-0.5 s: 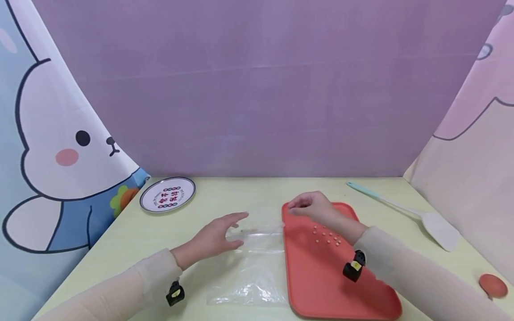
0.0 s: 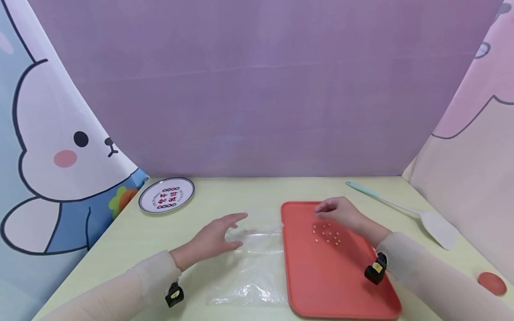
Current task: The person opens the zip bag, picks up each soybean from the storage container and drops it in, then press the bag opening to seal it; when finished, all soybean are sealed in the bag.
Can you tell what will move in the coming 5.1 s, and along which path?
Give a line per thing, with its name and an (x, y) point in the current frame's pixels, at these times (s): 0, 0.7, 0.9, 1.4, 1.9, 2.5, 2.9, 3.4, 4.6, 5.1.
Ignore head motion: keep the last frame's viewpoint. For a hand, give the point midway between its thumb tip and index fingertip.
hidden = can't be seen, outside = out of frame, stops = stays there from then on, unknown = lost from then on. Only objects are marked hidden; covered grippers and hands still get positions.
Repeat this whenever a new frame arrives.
soybean: (329, 225) (329, 225) (329, 225) (328, 223) (325, 212) (298, 203) (281, 205) (264, 210) hidden hidden
right hand: (314, 214) (327, 225) (327, 226) (327, 224) (324, 213) (298, 204) (280, 206) (264, 211) (289, 210) (308, 215)

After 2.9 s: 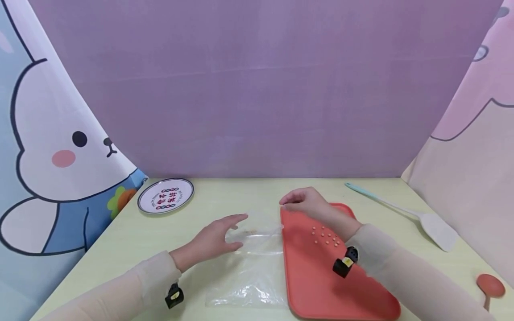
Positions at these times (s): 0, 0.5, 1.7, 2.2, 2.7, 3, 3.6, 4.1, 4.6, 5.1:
soybean: (281, 206) (264, 211) hidden hidden hidden hidden hidden hidden hidden hidden
soybean: (323, 227) (323, 227) (323, 227) (323, 227) (323, 227) (322, 225) (322, 220) (299, 206) (271, 209) (261, 209)
right hand: (280, 207) (263, 212) (288, 211) (308, 216) (320, 224) (321, 228) (320, 221) (298, 209) (270, 210) (259, 210)

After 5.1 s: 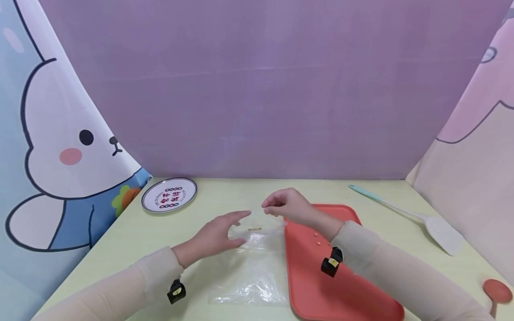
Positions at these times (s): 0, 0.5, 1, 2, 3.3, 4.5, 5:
soybean: (317, 229) (317, 229) (317, 229) (316, 227) (303, 207) (270, 212) hidden
right hand: (262, 210) (273, 209) (294, 210) (315, 229) (301, 210) (268, 214) (289, 214)

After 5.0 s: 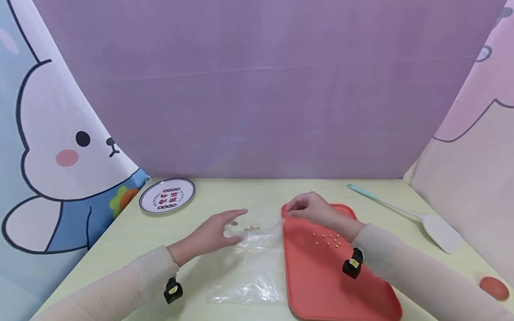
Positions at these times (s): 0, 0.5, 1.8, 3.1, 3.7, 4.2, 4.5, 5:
soybean: (314, 235) (314, 235) (310, 218) (278, 208) (267, 210) hidden hidden hidden
right hand: (286, 214) (305, 225) (308, 220) (276, 209) (265, 211) (279, 210) (294, 214) (314, 217)

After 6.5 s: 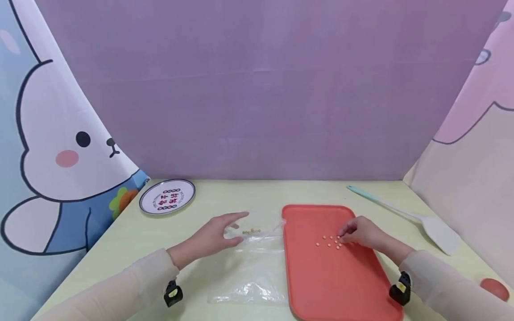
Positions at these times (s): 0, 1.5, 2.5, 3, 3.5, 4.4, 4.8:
soybean: (339, 237) (335, 223) (278, 208) (276, 210) hidden hidden hidden
right hand: (338, 240) (332, 226) (277, 210) (274, 211) (302, 216) (321, 236) (320, 233)

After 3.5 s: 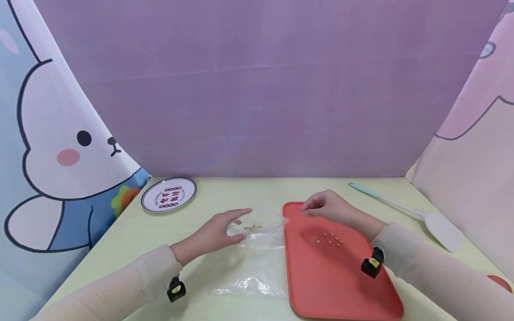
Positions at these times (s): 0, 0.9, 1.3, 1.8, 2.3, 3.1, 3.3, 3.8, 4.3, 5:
soybean: (324, 235) (324, 234) (324, 231) (311, 213) (291, 207) (278, 208) hidden hidden hidden hidden
right hand: (302, 213) (322, 234) (321, 231) (310, 215) (289, 208) (277, 209) (292, 212) (317, 220) (329, 235) (326, 229)

